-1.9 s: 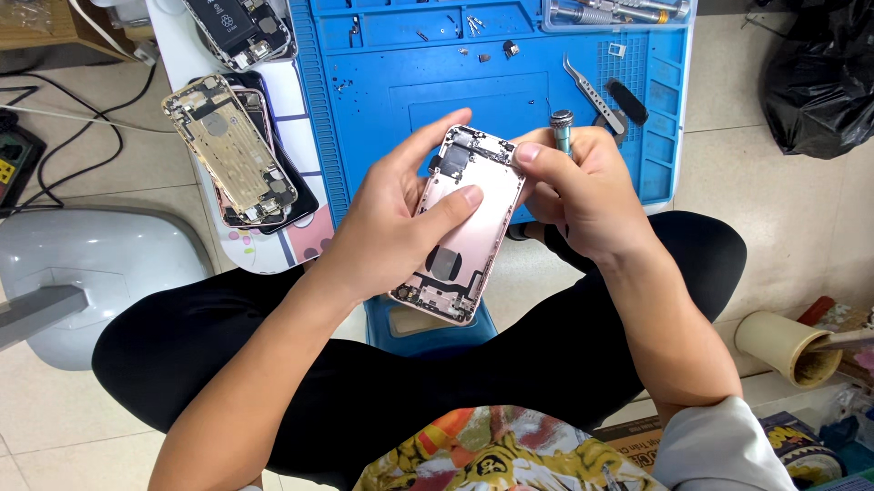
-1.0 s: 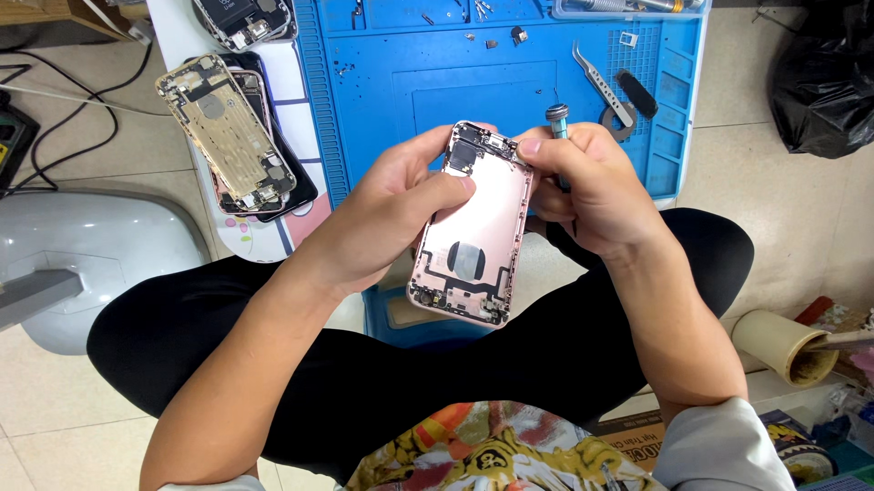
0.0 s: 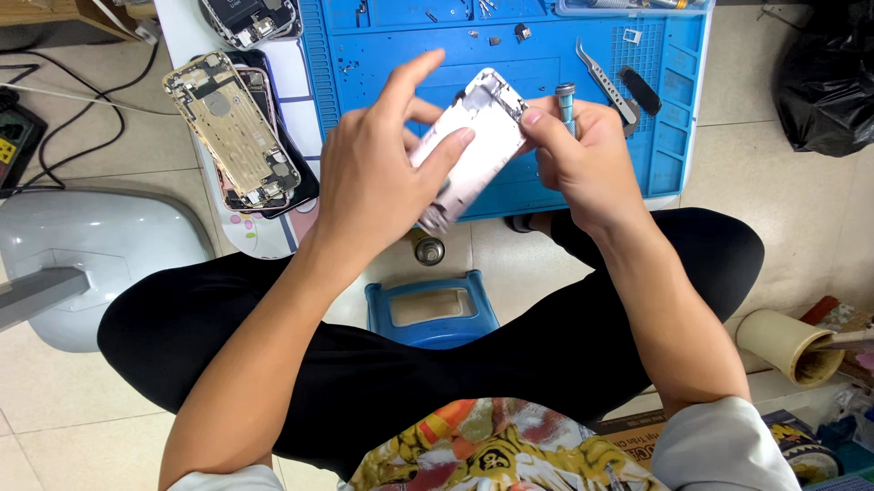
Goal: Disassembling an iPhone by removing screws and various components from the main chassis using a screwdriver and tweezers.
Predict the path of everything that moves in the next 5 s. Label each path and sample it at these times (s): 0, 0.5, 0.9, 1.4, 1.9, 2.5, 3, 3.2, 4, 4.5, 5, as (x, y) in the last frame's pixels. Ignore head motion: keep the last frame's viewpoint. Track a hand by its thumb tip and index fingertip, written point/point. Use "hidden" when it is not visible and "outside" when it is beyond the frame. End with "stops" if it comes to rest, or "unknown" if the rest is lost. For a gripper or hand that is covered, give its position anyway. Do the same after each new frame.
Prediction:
rose gold iPhone chassis: (464, 150) (471, 112) (467, 117) (467, 121) stops
light blue precision screwdriver: (568, 117) (571, 97) (633, 92) (569, 96) (563, 105) (558, 107) (557, 108) (557, 108) (553, 106) (536, 109) (549, 108)
left hand: (469, 133)/(440, 54) (489, 160)/(479, 67) (487, 166)/(489, 80) (487, 165)/(489, 85) (501, 154)/(515, 125) (498, 135)/(515, 124) (500, 136)/(514, 128) (497, 137)/(513, 127) (492, 140)/(513, 126) (501, 142)/(512, 131) (501, 144)/(512, 130)
right hand: (527, 113)/(516, 130) (571, 83)/(546, 95) (666, 57)/(628, 67) (567, 78)/(567, 91) (554, 96)/(567, 99) (549, 95)/(563, 98) (550, 96)/(562, 97) (549, 97)/(561, 98) (543, 94)/(560, 96) (544, 106)/(538, 92) (542, 100)/(558, 96)

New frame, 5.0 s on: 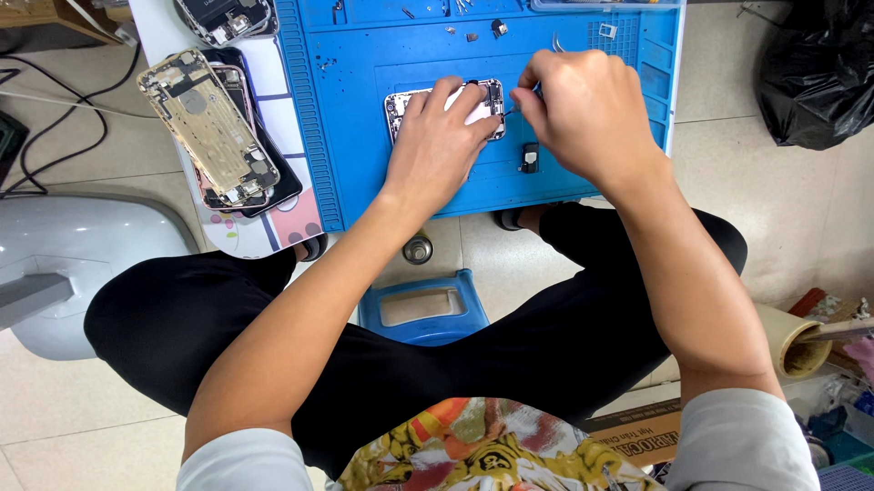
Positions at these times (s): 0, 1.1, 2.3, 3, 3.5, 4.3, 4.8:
right hand: (520, 92)/(535, 88) (523, 115)/(524, 94) (542, 108)/(518, 82) (520, 91)/(536, 90) (525, 111)/(535, 106) (525, 115)/(542, 104) (513, 106)/(566, 116)

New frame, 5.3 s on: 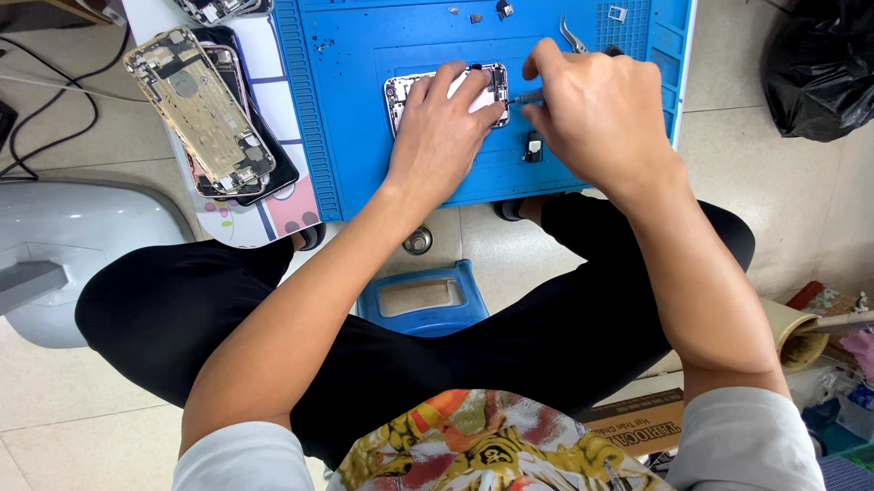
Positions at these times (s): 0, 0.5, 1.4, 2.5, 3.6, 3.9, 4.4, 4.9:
light blue precision screwdriver: (534, 97) (532, 98) (543, 95) (665, 42) (533, 72) (539, 75) (534, 78) (543, 75)
left hand: (484, 122)/(496, 107) (486, 121)/(496, 109) (481, 122)/(495, 106) (483, 138)/(489, 93) (461, 121)/(478, 102) (456, 120)/(478, 99) (474, 115)/(475, 111) (470, 127)/(487, 68)
right hand: (529, 107)/(542, 71) (525, 99)/(542, 90) (525, 99)/(536, 90) (656, 25)/(615, 38) (521, 74)/(539, 98) (520, 88)/(520, 102) (519, 90)/(528, 99) (511, 79)/(532, 100)

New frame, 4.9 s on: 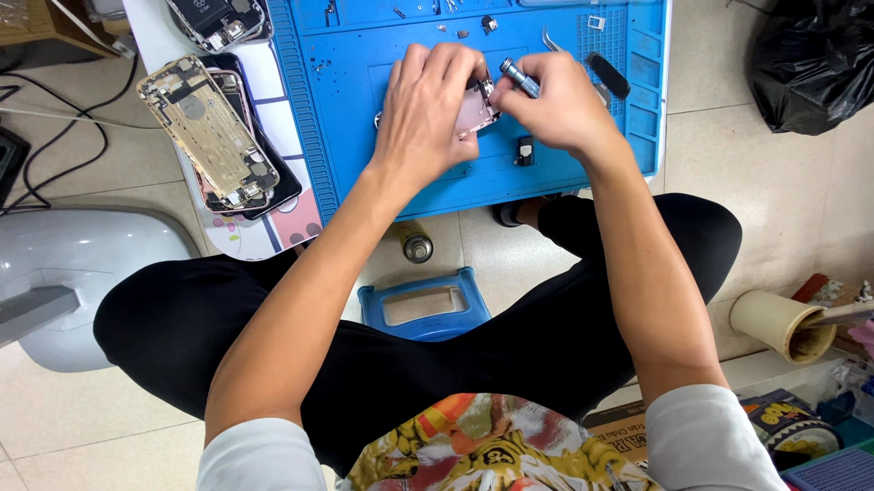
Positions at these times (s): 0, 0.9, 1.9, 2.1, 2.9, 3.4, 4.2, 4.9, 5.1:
rose gold iPhone chassis: (440, 116) (470, 223) (470, 224) (472, 225) (465, 221) (469, 220) (473, 217) (468, 214) (468, 211)
light blue precision screwdriver: (527, 85) (560, 140) (559, 136) (554, 135) (543, 130) (557, 134) (572, 149) (561, 143) (556, 136)
left hand: (461, 136)/(473, 80) (470, 153)/(480, 148) (466, 150)/(480, 145) (463, 145)/(477, 143) (457, 136)/(472, 139) (457, 139)/(480, 137) (468, 157)/(488, 149) (460, 153)/(482, 142) (459, 148)/(479, 135)
right hand: (498, 89)/(518, 108) (498, 147)/(505, 151) (495, 145)/(503, 147) (493, 138)/(501, 144) (484, 132)/(490, 141) (496, 134)/(503, 143) (509, 150)/(520, 155) (497, 144)/(506, 152) (494, 135)/(501, 141)

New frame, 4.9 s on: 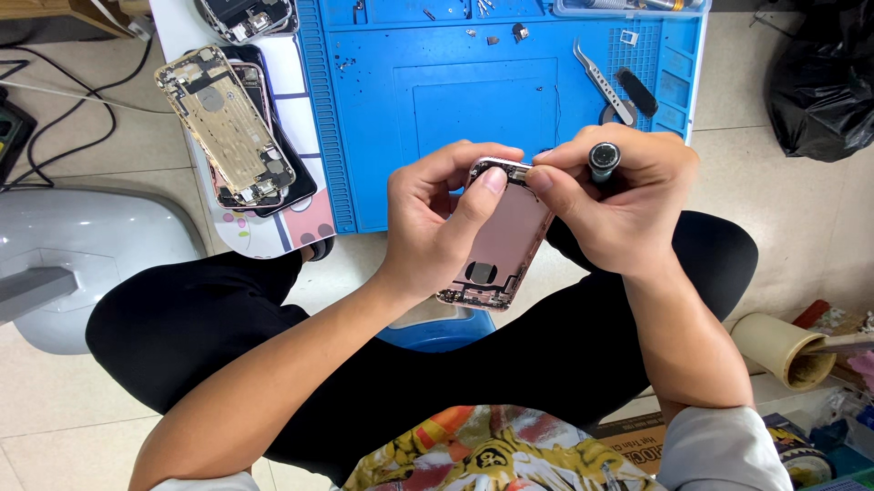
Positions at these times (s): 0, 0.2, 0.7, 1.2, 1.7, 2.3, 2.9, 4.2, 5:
rose gold iPhone chassis: (497, 235) (496, 230) (496, 224) (491, 225) (498, 226) (504, 232) (472, 216) (470, 203) (451, 209)
light blue precision screwdriver: (601, 169) (595, 160) outside outside outside outside stops
curved metal tweezers: (604, 85) (604, 85) (604, 85) (604, 85) (604, 85) (596, 73) (483, 4) outside (530, 153)
left hand: (496, 172)/(518, 161) (494, 166)/(514, 153) (487, 153)/(504, 140) (492, 156)/(500, 133) (496, 158)/(505, 138) (504, 163)/(515, 146) (468, 152)/(476, 135) (453, 143)/(459, 151) (462, 130)/(493, 127)
right hand: (532, 164)/(541, 173) (528, 154)/(536, 160) outside outside outside (589, 76)/(603, 65) (494, 10)/(477, 10) (463, 7)/outside (542, 151)/(518, 155)

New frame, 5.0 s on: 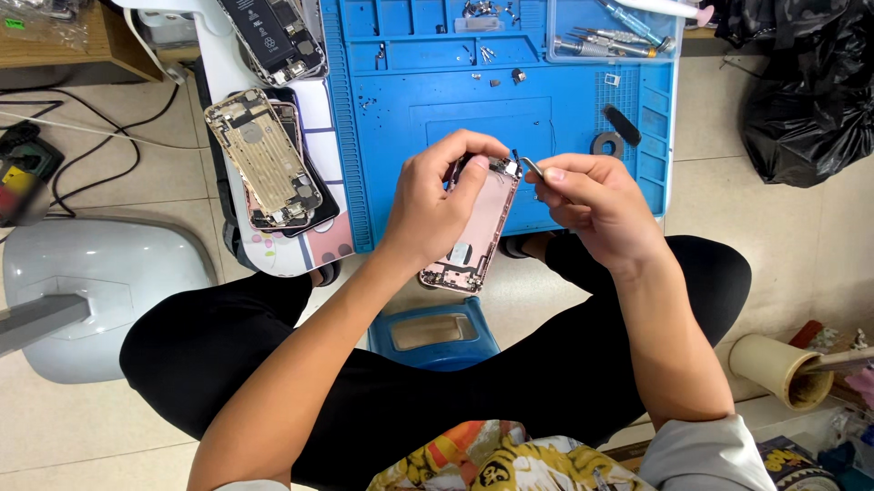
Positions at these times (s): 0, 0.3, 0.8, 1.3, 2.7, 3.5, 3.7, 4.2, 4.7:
rose gold iPhone chassis: (472, 222) (475, 224) (472, 224) (468, 226) (494, 248) (486, 257) (487, 258) (490, 245) (476, 227)
curved metal tweezers: (541, 173) (541, 185) (538, 188) (581, 153) (549, 165) (569, 167) (573, 167) (566, 169) (543, 167)
left hand: (482, 155)/(508, 153) (499, 145)/(520, 156) (503, 154)/(508, 171) (489, 151)/(498, 169) (489, 197)/(494, 157) (498, 203)/(512, 173) (502, 206)/(517, 178) (496, 196)/(507, 163) (480, 186)/(498, 143)
right hand: (548, 173)/(527, 178) (545, 183)/(524, 191) (539, 183)/(518, 191) (580, 154)/(568, 149) (520, 161)/(522, 168) (534, 165)/(536, 173) (536, 165)/(539, 175) (529, 161)/(533, 169) (516, 157)/(519, 163)

